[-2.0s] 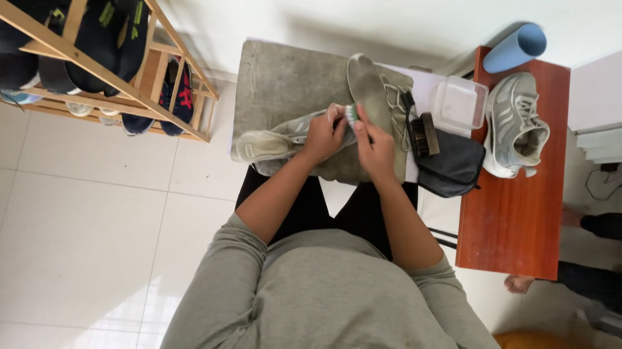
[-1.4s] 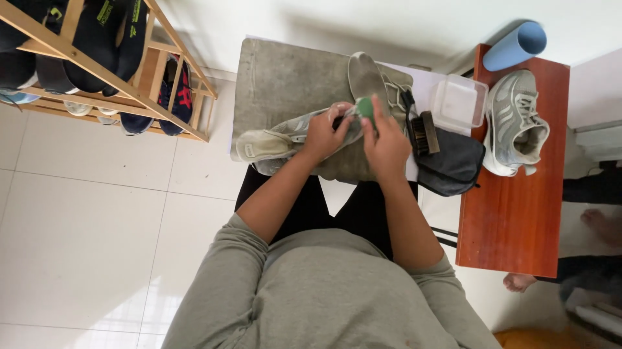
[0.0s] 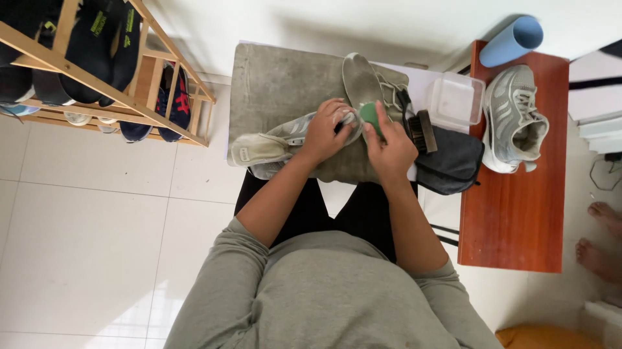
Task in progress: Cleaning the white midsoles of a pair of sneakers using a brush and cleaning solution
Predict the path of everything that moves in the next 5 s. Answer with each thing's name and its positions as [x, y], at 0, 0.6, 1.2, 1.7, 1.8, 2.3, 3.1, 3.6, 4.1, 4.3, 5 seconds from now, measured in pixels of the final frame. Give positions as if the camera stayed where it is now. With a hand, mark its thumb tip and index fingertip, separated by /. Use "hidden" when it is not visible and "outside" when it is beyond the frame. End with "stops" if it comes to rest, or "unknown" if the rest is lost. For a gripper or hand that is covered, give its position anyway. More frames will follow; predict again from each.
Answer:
green scrubbing brush: [371, 117] [372, 116] [386, 121] [392, 118] [397, 118] [375, 118] [365, 125] [369, 122] [360, 124] [355, 128] [471, 97]
right hand: [368, 127]/[377, 107] [369, 123]/[375, 105] [384, 124]/[391, 106] [387, 125]/[397, 108] [393, 123]/[402, 106] [374, 124]/[375, 106] [362, 132]/[366, 115] [365, 129]/[369, 114] [359, 132]/[362, 114] [359, 135]/[361, 116] [468, 103]/[477, 100]

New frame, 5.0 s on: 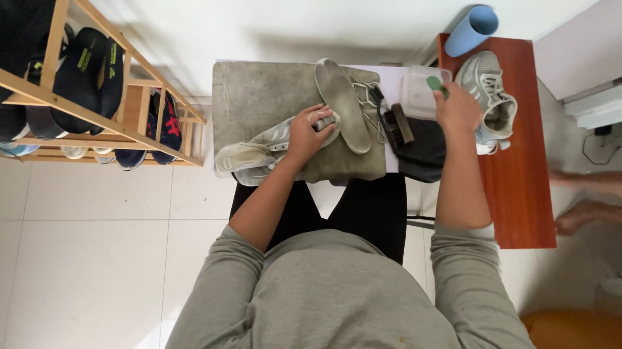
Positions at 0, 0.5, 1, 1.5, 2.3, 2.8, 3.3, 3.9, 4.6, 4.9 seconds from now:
green scrubbing brush: [437, 86] [431, 86] [442, 95] [437, 98] [364, 111] [339, 125] [336, 119] stops
left hand: [335, 127]/[332, 113] [335, 127]/[331, 114] [336, 127]/[332, 113] [335, 126]/[332, 113] [333, 125]/[331, 114] [331, 126]/[327, 112] [329, 126]/[327, 110] [330, 126]/[326, 104] [331, 126]/[324, 103] [330, 125]/[319, 97]
right hand: [434, 92]/[444, 88] [437, 86]/[438, 90] [451, 102]/[454, 89] [446, 103]/[448, 90] [372, 116]/[373, 104] [339, 128]/[345, 117] [337, 127]/[343, 118] stops

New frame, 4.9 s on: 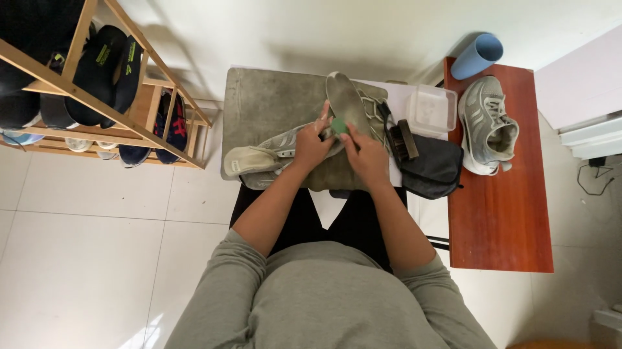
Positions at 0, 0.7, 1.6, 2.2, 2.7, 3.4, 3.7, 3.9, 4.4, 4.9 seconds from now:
green scrubbing brush: [341, 129] [343, 130] [348, 126] [346, 128] [333, 135] [341, 130] [334, 133] [360, 125] [372, 116] [375, 115]
unlaced grey sneaker: [283, 152] [284, 152] [285, 151] [284, 151] [285, 150] [284, 150] [285, 150] [285, 153] [286, 147] [292, 142]
left hand: [339, 134]/[331, 106] [338, 135]/[331, 106] [340, 135]/[335, 113] [342, 135]/[336, 112] [340, 138]/[322, 99] [338, 136]/[325, 100] [338, 133]/[334, 114] [341, 134]/[335, 112] [336, 122]/[336, 109] [352, 120]/[348, 110]
right hand: [343, 136]/[348, 128] [342, 135]/[349, 124] [342, 135]/[350, 126] [343, 136]/[346, 127] [337, 139]/[340, 128] [339, 137]/[345, 129] [336, 139]/[342, 130] [360, 126]/[365, 122] [377, 121]/[376, 118] [380, 120]/[378, 117]

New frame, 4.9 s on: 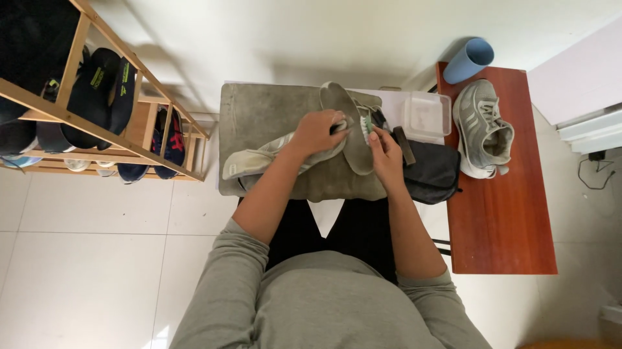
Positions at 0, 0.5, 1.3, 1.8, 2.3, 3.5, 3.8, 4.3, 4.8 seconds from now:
green scrubbing brush: [369, 127] [381, 126] [386, 130] [387, 132] [359, 119] [354, 116] [353, 117] [348, 121] [346, 117]
left hand: [347, 132]/[342, 122] [355, 127]/[344, 129] [343, 102]/[346, 103] [291, 115]/[269, 110] [350, 129]/[348, 111] [346, 128]/[339, 118] stops
right hand: [374, 131]/[372, 128] [386, 132]/[382, 129] [393, 136]/[386, 131] [393, 136]/[388, 132] [361, 125]/[364, 113] [346, 115]/[354, 109] [343, 118]/[350, 108] stops

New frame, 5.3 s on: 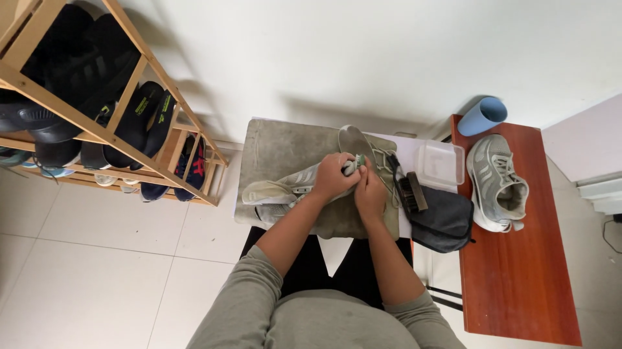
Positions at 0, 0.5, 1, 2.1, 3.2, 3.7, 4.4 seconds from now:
green scrubbing brush: [361, 163] [361, 164] [359, 172] [363, 171] stops
left hand: [360, 173]/[355, 161] [359, 172]/[355, 161] [356, 165]/[351, 162] [359, 164]/[353, 160] stops
right hand: [365, 169]/[365, 158] [365, 168]/[363, 161] [363, 170]/[360, 178] [364, 172]/[365, 173] stops

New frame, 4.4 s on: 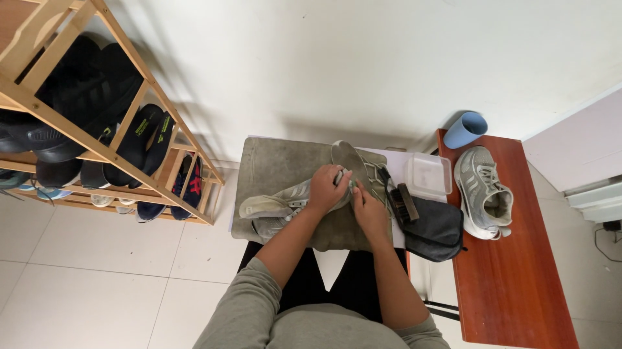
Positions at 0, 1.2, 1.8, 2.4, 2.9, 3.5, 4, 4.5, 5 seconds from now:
green scrubbing brush: [355, 186] [352, 182] [352, 188] [344, 189] [333, 195] [327, 204] [349, 181] [426, 170] [450, 177]
left hand: [351, 172]/[343, 171] [350, 172]/[341, 170] [348, 171]/[340, 167] [344, 165]/[339, 160] [346, 164]/[336, 166] [346, 165]/[337, 171] [347, 164]/[339, 169] [347, 169]/[342, 163] [349, 209]/[341, 168]
right hand: [356, 190]/[356, 182] [352, 188]/[354, 178] [352, 191]/[355, 180] [343, 192]/[347, 176] [336, 196]/[344, 182] [328, 206]/[336, 193] [343, 193]/[351, 181] [417, 175]/[431, 167] [447, 183]/[457, 178]

